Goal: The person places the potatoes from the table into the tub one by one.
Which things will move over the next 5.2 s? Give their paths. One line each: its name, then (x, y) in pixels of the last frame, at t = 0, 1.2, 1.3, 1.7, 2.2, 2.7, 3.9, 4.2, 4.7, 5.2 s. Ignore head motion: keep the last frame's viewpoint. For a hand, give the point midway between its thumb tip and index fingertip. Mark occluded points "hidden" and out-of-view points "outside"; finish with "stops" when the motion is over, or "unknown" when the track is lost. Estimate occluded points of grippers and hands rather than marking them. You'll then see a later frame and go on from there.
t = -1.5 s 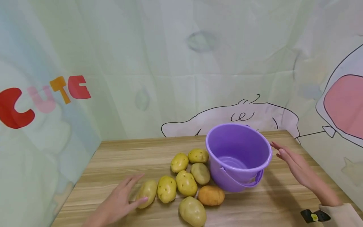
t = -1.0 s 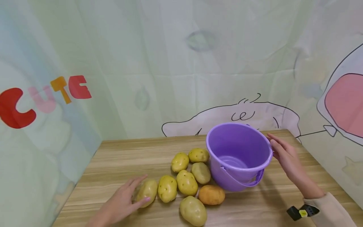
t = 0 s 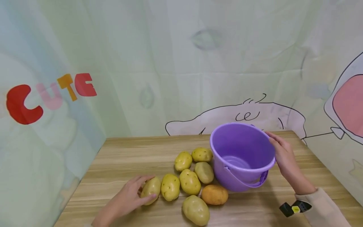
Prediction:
smooth tan oblong potato: (151, 190) (157, 177) (158, 175) (169, 169) (179, 161) (187, 152) (223, 139) (227, 141) (233, 146) (235, 165)
left hand: (149, 183) (155, 171) (157, 170) (167, 164) (177, 155) (185, 146) (221, 136) (226, 138) (231, 143) (231, 143)

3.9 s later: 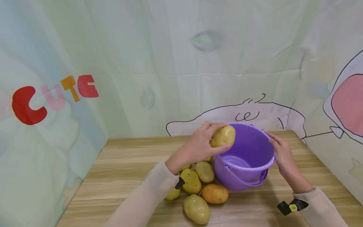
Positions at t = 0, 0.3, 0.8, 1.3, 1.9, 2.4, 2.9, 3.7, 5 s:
smooth tan oblong potato: (223, 138) (227, 140) (233, 145) (234, 163) stops
left hand: (221, 135) (225, 138) (231, 142) (230, 142) (224, 142) (216, 139) (202, 141) (185, 153) (171, 177)

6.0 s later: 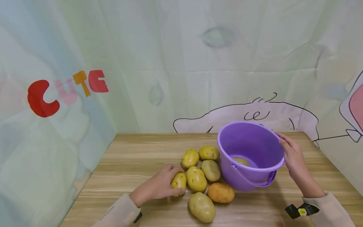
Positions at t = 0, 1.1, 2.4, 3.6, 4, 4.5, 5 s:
large yellow spotted potato: (178, 183) (177, 181) (195, 162) (225, 141) (239, 139) (247, 140) (248, 138)
left hand: (178, 179) (176, 177) (195, 158) (224, 137) (238, 136) (247, 137) (248, 136)

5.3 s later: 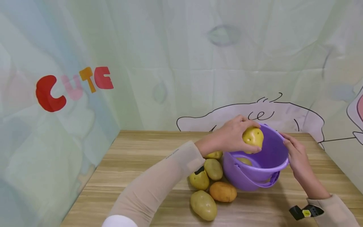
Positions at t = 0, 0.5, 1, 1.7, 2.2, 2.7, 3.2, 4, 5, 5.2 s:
large yellow spotted potato: (252, 139) (254, 145) (249, 160) stops
left hand: (252, 138) (252, 140) (246, 140) (232, 131) (216, 126) (207, 128) (200, 136) (194, 148) (192, 152) (192, 152)

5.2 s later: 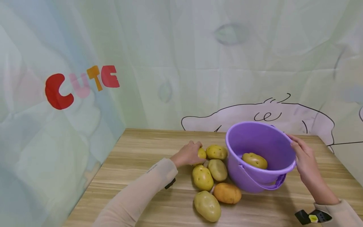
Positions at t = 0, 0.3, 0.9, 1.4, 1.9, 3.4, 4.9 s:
small yellow spotted potato: (199, 156) (199, 156) (199, 155) (199, 154) (200, 152) (214, 134) (248, 138)
left hand: (197, 152) (197, 153) (197, 152) (196, 150) (197, 148) (212, 130) (246, 136)

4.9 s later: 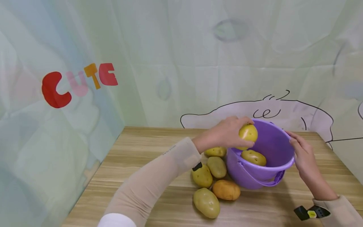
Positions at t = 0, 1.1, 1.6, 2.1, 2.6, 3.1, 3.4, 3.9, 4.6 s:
small yellow spotted potato: (247, 136) (243, 148) (240, 155) stops
left hand: (245, 134) (245, 136) (239, 136) (229, 135) (220, 141) (210, 149) (207, 153) (201, 158) (200, 167)

